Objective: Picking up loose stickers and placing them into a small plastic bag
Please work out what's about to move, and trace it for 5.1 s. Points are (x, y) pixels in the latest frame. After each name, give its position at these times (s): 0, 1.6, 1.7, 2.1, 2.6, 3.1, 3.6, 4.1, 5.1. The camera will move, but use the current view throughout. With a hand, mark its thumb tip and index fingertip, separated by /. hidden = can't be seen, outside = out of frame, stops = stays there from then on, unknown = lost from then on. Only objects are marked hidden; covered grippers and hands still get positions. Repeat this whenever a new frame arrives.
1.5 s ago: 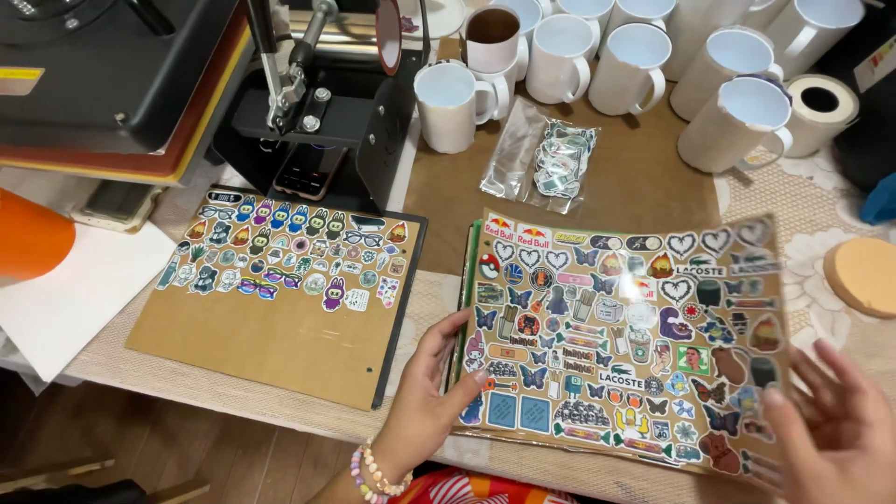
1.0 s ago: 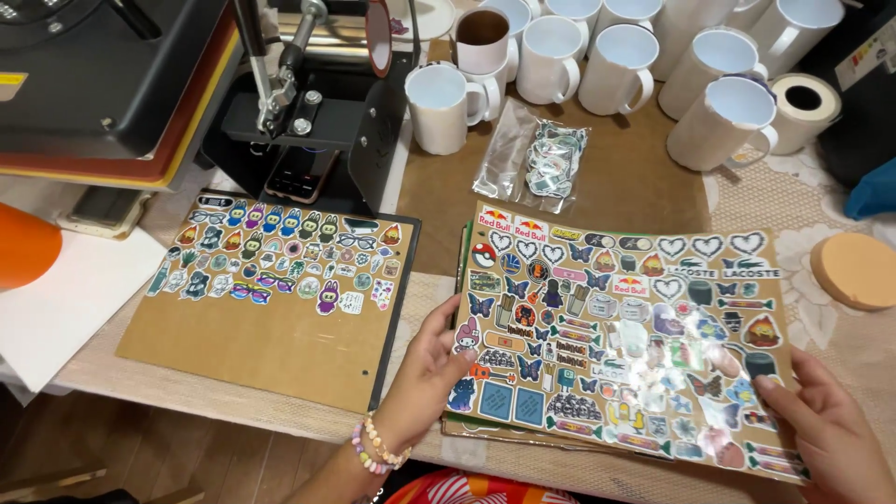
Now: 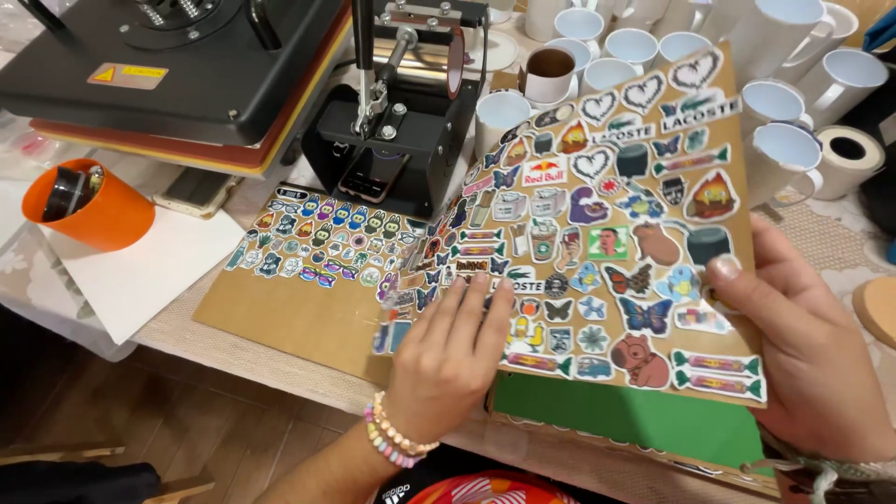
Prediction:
brown sticker sheet with Lacoste logos, hearts and a blank back: (588, 245) hidden hidden (308, 327) (318, 327) (316, 361) (319, 329) (216, 320) (293, 359)
brown sheet half-filled with small cartoon stickers: (311, 280) (333, 231) (356, 190) (322, 228) (326, 230) (342, 175) (297, 246) (340, 289) (335, 305)
right hand: (724, 264)/(711, 205) (432, 241)/(421, 232) (454, 185)/(443, 187) (408, 261)/(375, 247) (395, 246)/(371, 225) (404, 86)/(384, 62) (330, 259)/(299, 241) (381, 382)/(348, 383) (364, 389)/(330, 390)

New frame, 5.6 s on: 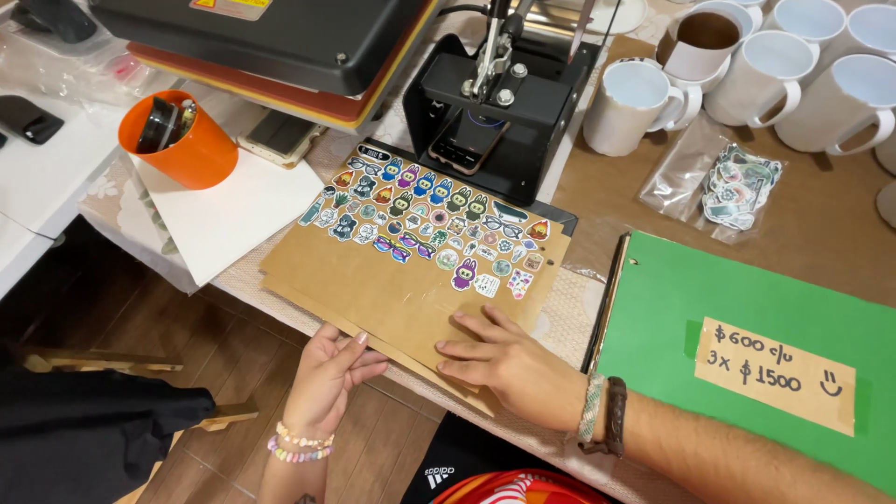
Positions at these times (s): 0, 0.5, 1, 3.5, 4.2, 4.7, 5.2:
green sheet with price label: (763, 371) (763, 371) (763, 371) (424, 254) (574, 275) stops
double-sided sheet of snack and football shirt stickers: hidden hidden hidden (742, 389) (729, 375) (753, 381) (777, 381)
left hand: (367, 336)/(352, 342) (362, 328)/(355, 321) (359, 317)/(342, 327) (385, 325)/(371, 346) (712, 500)/(728, 416) (733, 467)/(737, 449) (754, 462)/(740, 447)
right hand: (475, 371)/(441, 368) (492, 374)/(454, 373) (501, 384)/(459, 357) outside (871, 495)/outside outside outside

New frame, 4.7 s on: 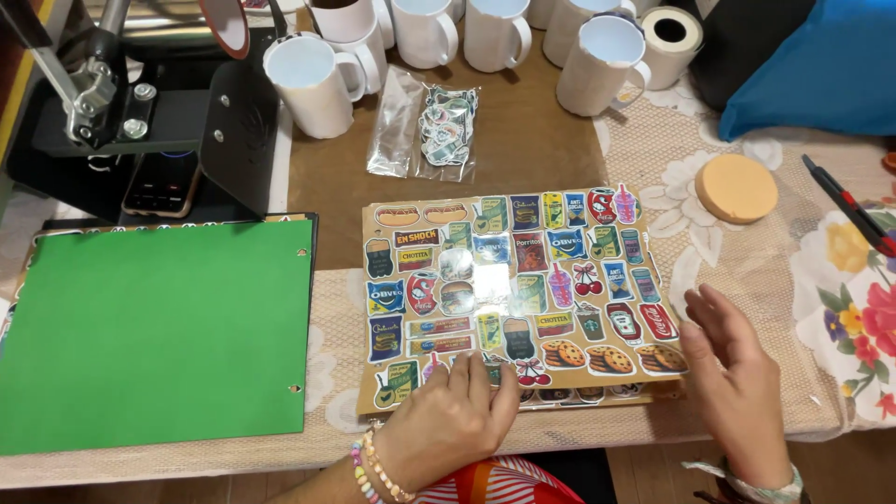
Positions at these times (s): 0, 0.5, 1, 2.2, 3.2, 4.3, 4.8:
double-sided sheet of snack and football shirt stickers: (515, 297) (529, 289) (505, 256) (157, 327) (132, 316) stops
clear plastic bag of loose stickers: (428, 129) (428, 129) (428, 129) (428, 129) (452, 126) (483, 174) (474, 128)
left hand: (504, 388)/(504, 370) (502, 382)/(494, 372) (465, 337)/(486, 295) (109, 406)/(119, 395) (432, 148)/(396, 98) (440, 188)/(455, 182) (487, 79)/(471, 72)
right hand: (685, 331)/(698, 290) (738, 299)/(683, 283) (667, 261)/(634, 176) (643, 228)/(622, 198) (463, 127)/(473, 116) (509, 111)/(509, 88) (520, 56)/(512, 51)

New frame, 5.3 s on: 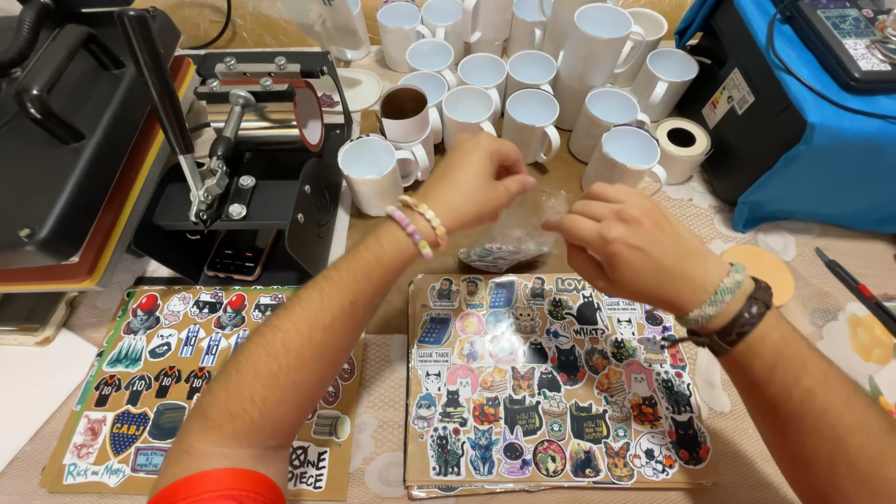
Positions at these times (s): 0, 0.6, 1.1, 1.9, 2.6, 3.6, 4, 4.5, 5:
clear plastic bag of loose stickers: (511, 238) (580, 251) (530, 237) (531, 280) (494, 391) (513, 404) (513, 409) (513, 404) (461, 362)
left hand: (529, 182)/(527, 184) (571, 242)/(578, 230) (509, 208)/(507, 203) (510, 236)/(525, 235) (463, 352)/(480, 325) (476, 361)/(492, 338) (476, 367)/(490, 345) (473, 365)/(489, 344) (390, 361)/(403, 338)
right hand: (566, 233)/(557, 235) (594, 266)/(579, 270) (556, 262)/(543, 232) (536, 315)/(525, 202) (498, 410)/(465, 358) (491, 416)/(472, 356) (516, 402)/(476, 365) (520, 397)/(473, 356) (590, 257)/(566, 239)

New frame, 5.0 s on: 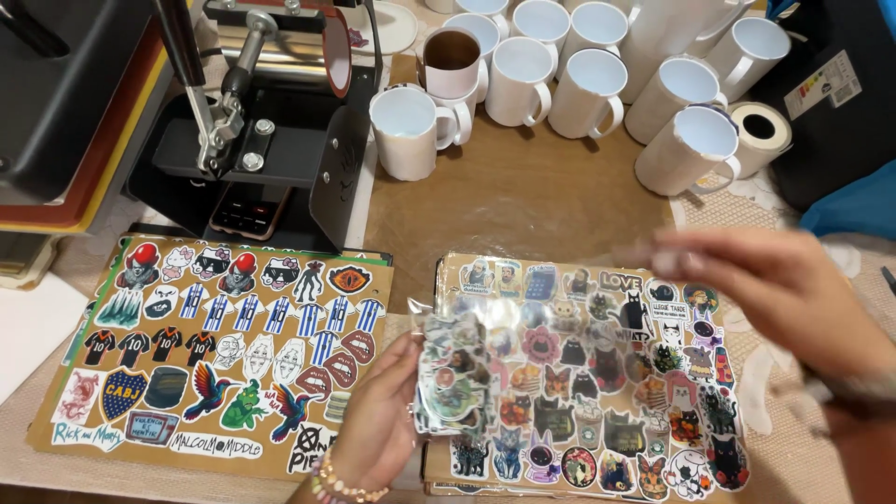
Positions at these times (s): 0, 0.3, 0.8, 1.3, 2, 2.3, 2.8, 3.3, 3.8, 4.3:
clear plastic bag of loose stickers: (497, 361) (469, 356) (501, 344) (528, 344) (542, 348) (545, 360) (542, 371) (533, 388) stops
left hand: (419, 353)/(433, 327) (385, 348)/(396, 323) (418, 328)/(431, 303) (439, 323)/(451, 300) (457, 324)/(469, 301) (469, 329)/(480, 309) (474, 336)/(485, 316) (484, 344)/(497, 327) stops
right hand: (674, 267)/(643, 241) (598, 216)/(582, 198) (625, 321)/(613, 307) (684, 325)/(687, 266) (699, 328)/(705, 303) (662, 382)/(604, 342) (638, 357)/(577, 334) (537, 379)/(509, 343) (501, 387)/(492, 344) (500, 389)/(489, 351)

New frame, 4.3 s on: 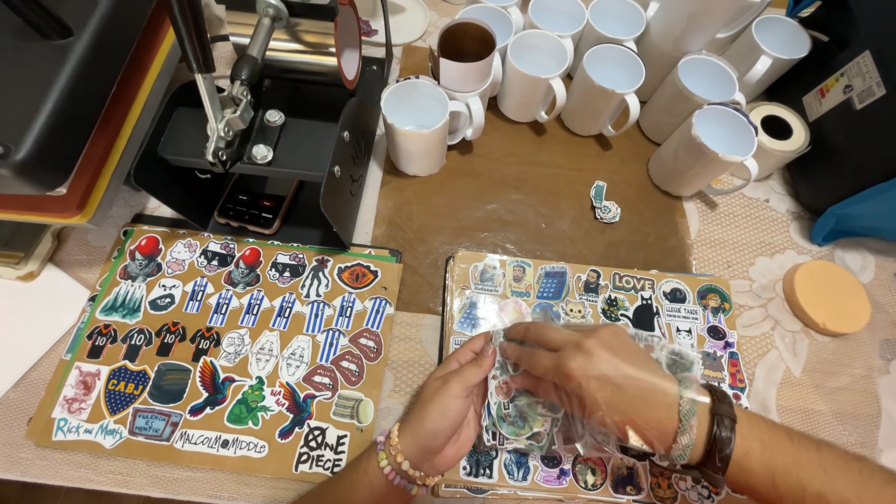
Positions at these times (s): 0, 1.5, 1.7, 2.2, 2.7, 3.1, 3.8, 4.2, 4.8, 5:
clear plastic bag of loose stickers: (543, 395) (516, 345) (515, 342) (521, 346) (525, 343) (538, 363) (542, 384) (546, 380) (544, 366) (532, 349)
small white sticker: hidden (640, 201) (614, 210) stops
left hand: (493, 351)/(510, 333) (441, 329)/(441, 310) (442, 326)/(445, 308) (446, 326)/(454, 309) (446, 323)/(456, 305) (461, 326)/(472, 315) (484, 351)/(493, 328) (490, 351)/(504, 327) (473, 340)/(484, 320) (457, 333)/(457, 314)
right hand: (510, 393)/(498, 354) (644, 212)/(638, 203) (620, 215)/(616, 194) (673, 308)/(641, 292) (668, 298)/(645, 269) (640, 351)/(586, 331) (512, 376)/(513, 340) (509, 367)/(517, 347) (530, 338)/(532, 338) (599, 308)/(591, 309)

